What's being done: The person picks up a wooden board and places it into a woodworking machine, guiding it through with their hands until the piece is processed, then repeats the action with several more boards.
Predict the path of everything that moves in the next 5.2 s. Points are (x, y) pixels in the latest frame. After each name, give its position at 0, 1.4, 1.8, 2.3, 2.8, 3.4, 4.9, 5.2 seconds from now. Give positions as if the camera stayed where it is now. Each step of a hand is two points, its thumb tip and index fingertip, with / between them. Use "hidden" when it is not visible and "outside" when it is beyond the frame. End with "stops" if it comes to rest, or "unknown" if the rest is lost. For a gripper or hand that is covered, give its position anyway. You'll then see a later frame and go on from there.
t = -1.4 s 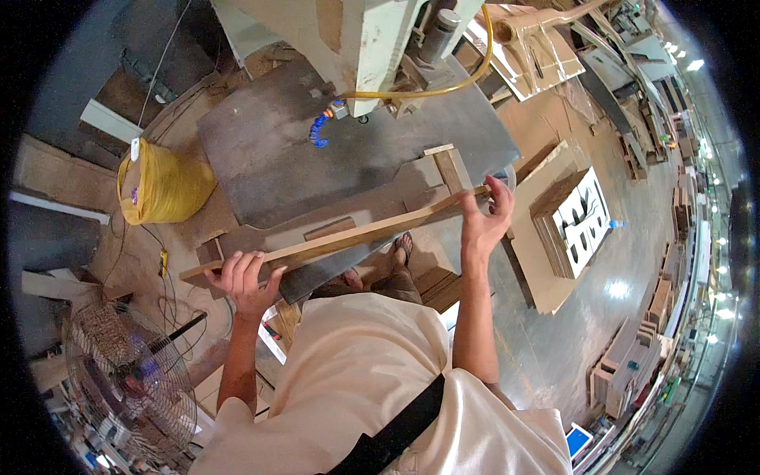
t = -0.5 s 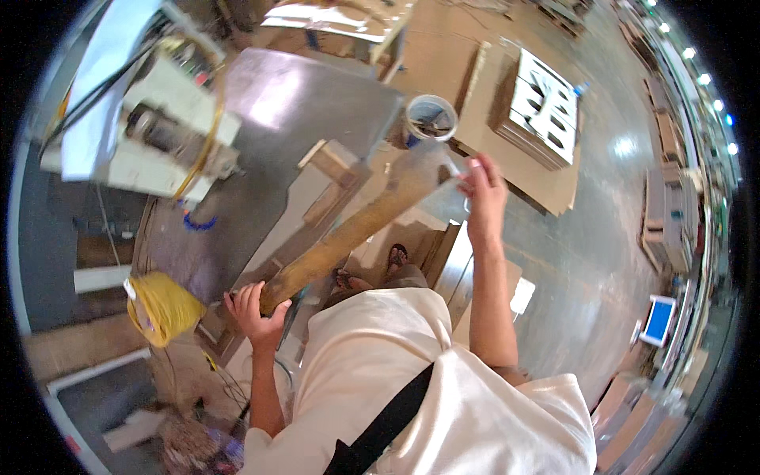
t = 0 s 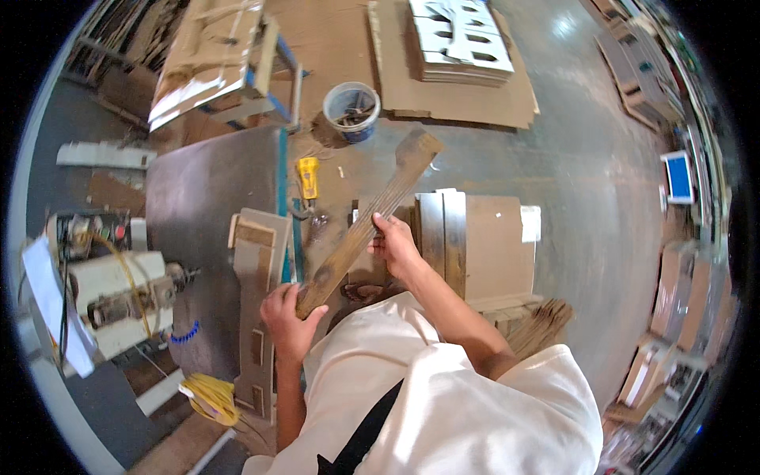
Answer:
curved-cut wooden board: (365, 229) (536, 353) (539, 352) (538, 342) (530, 339) (530, 339) hidden hidden
dark-stained wooden board: (455, 240) (455, 240) (455, 240) (455, 240) (451, 258) (448, 248) (270, 279) (263, 302)
wooden template jig with stop blocks: (255, 303) (255, 303) (255, 303) (255, 303) (255, 303) (255, 303) (271, 315) (272, 313)
left hand: (319, 308)/(293, 287) (329, 301)/(322, 301) (349, 306)/(348, 307) outside (417, 455)/(420, 451) (339, 373)/(338, 371) (233, 376)/(230, 372) (237, 370)/(235, 373)
right hand: (375, 216)/(368, 222) (492, 366)/(506, 374) (502, 372)/(516, 378) (487, 364)/(503, 365) (454, 327)/(470, 316) (447, 288)/(456, 291) (263, 274)/(275, 250) (250, 270)/(257, 247)

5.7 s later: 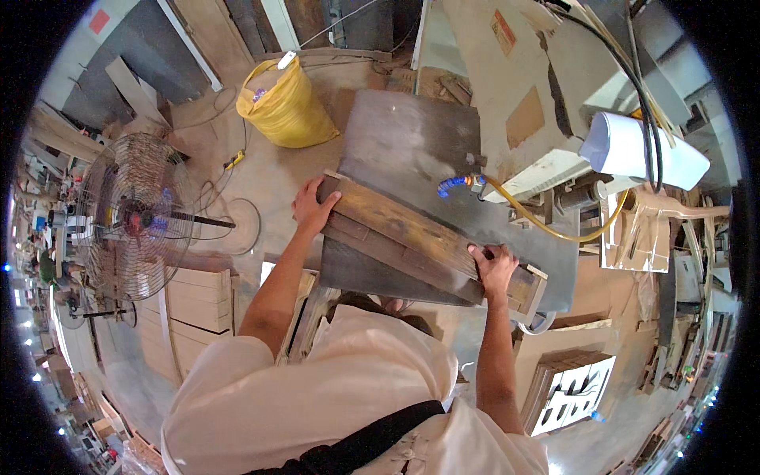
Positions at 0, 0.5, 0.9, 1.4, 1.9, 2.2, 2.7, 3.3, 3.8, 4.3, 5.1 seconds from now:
dark-stained wooden board: (405, 227) (407, 229) (402, 232) (397, 234) (365, 237) (373, 239) (382, 215) (385, 196) (390, 192) (391, 193) (399, 191)
wooden template jig with stop blocks: (414, 253) (421, 258) (413, 260) (407, 262) (367, 259) (372, 258) (382, 234) (387, 215) (392, 212) (397, 214) (402, 214)
left hand: (338, 195)/(321, 179) (331, 200)/(318, 183) (335, 201)/(322, 183) (339, 207)/(329, 183) (286, 254)/(282, 211) (286, 257)/(281, 215) (288, 241)/(286, 201) (293, 229)/(287, 188) (294, 227)/(291, 185) (302, 227)/(297, 184) (305, 226)/(300, 183)
right hand: (471, 249)/(486, 250) (468, 243)/(480, 247) (468, 251)/(480, 258) (469, 260)/(483, 265) (429, 273)/(466, 263) (441, 293)/(482, 289) (451, 254)/(487, 239) (456, 231)/(489, 218) (460, 229)/(494, 214) (470, 228)/(501, 216) (472, 231)/(503, 218)

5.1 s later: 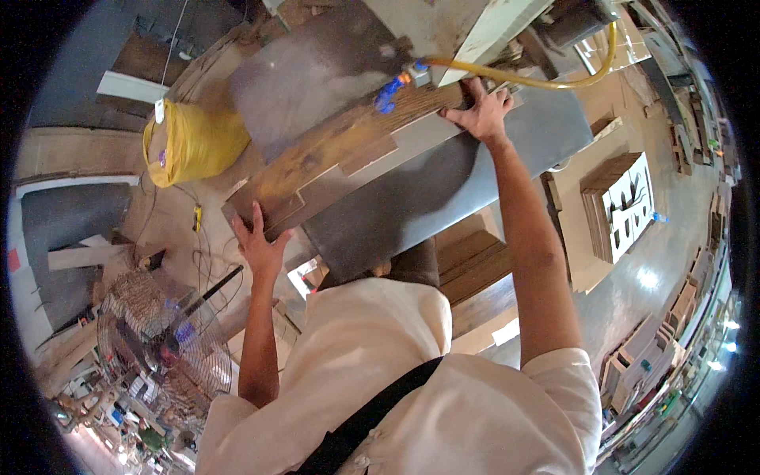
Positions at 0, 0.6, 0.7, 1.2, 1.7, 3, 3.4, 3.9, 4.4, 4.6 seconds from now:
dark-stained wooden board: (344, 137) (351, 133) (350, 133) (352, 131) (354, 126) (367, 120) (371, 118) (377, 116) (381, 112) (383, 111)
wooden template jig with stop blocks: (366, 156) (370, 151) (369, 151) (372, 148) (374, 143) (383, 138) (388, 136) (392, 133) (395, 130) (397, 128)
left hand: (291, 233)/(253, 202) (292, 231)/(255, 200) (292, 231)/(255, 199) (297, 227)/(258, 196) (299, 222)/(260, 192) (305, 216)/(267, 185) (310, 213)/(270, 182) (312, 212)/(273, 181) stops
right hand: (446, 114)/(468, 82) (442, 114)/(463, 79) (441, 113)/(463, 81) (442, 109)/(454, 81) (452, 101)/(451, 91) (464, 103)/(467, 89) (472, 95)/(475, 89) (468, 102)/(480, 77) (469, 94)/(485, 66) (471, 96)/(484, 67)

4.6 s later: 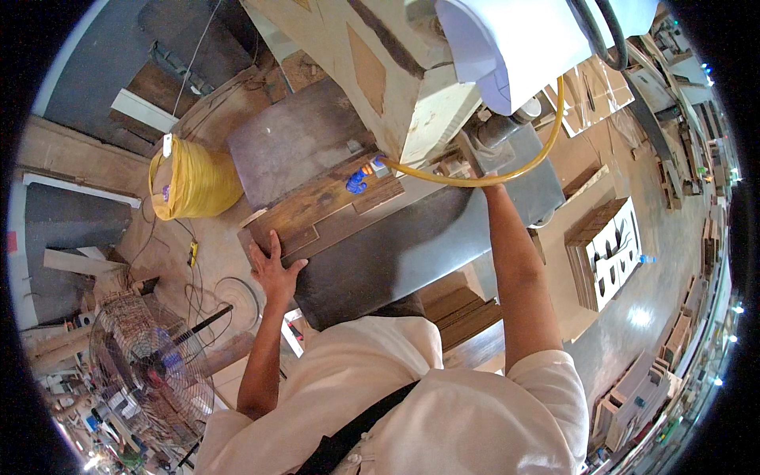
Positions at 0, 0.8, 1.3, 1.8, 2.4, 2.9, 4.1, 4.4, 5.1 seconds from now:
dark-stained wooden board: (368, 177) (373, 175) (378, 168) (388, 163) (384, 168) (396, 165) (400, 170) (404, 169) (412, 167)
wooden template jig with stop blocks: (380, 194) (385, 192) (390, 185) (399, 182) (396, 187) (407, 184) (410, 186) (414, 185) (420, 184)
left hand: (304, 264)/(271, 232) (309, 262)/(276, 231) (315, 254)/(282, 224) (319, 248)/(287, 221) (325, 251)/(294, 226) (328, 249)/(298, 225) (335, 246)/(306, 220) (338, 244)/(309, 219) (345, 239)/(315, 214)
right hand: (452, 161)/(466, 132) (456, 157)/(471, 125) (423, 188)/(450, 166) (372, 200)/(396, 171) (378, 201)/(401, 172) (381, 199)/(405, 173) (388, 198)/(412, 167) (390, 196)/(415, 163) (400, 191)/(427, 161)

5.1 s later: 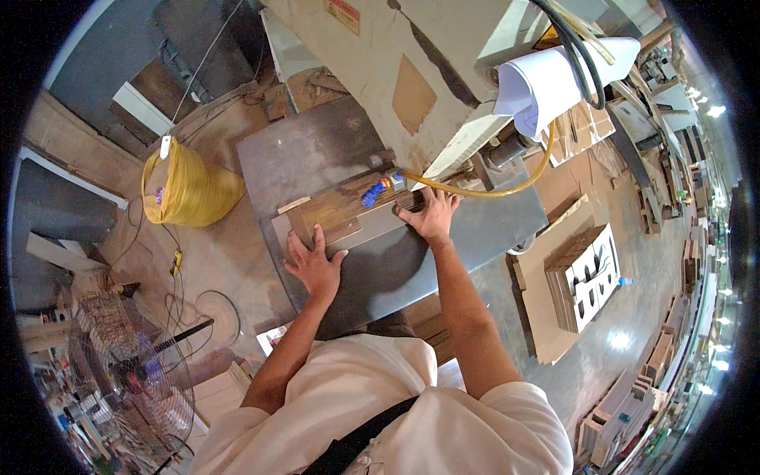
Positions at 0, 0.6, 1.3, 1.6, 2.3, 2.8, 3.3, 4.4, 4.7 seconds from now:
dark-stained wooden board: (410, 189) (413, 184) (415, 182) (418, 180) (420, 180) (426, 182) (431, 179) (437, 179) (444, 178)
wooden template jig with stop blocks: (417, 205) (421, 200) (424, 198) (427, 197) (430, 196) (434, 197) (438, 194) (445, 192) (451, 192)
right hand: (398, 211)/(423, 185) (403, 209)/(427, 182) (409, 206)/(432, 184) (411, 207)/(432, 185) (417, 204)/(435, 185) (421, 200)/(442, 184) (424, 204)/(441, 185) (437, 196)/(445, 188) (442, 196)/(452, 181)

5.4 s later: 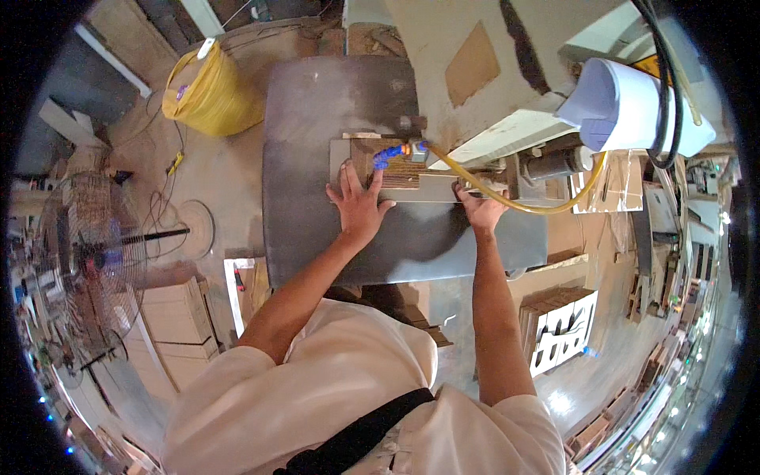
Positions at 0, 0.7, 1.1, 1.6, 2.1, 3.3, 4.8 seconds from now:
dark-stained wooden board: (470, 170) (471, 168) (472, 171) (476, 176) (476, 182) (481, 194) (420, 230)
wooden template jig with stop blocks: (473, 186) (472, 185) (471, 188) (474, 193) (473, 199) (475, 209) (417, 249)
left hand: (392, 204)/(381, 167) (398, 199)/(392, 166) (399, 198)/(395, 165) (402, 197)/(401, 164) (402, 198)/(403, 165) (400, 201)/(404, 170) (327, 252)/(309, 209)
right hand: (460, 193)/(484, 184) (464, 191)/(490, 176) (468, 193)/(490, 184) (470, 201)/(492, 192) (470, 205)/(492, 198) (468, 217)/(491, 212) (555, 210)/(559, 214)

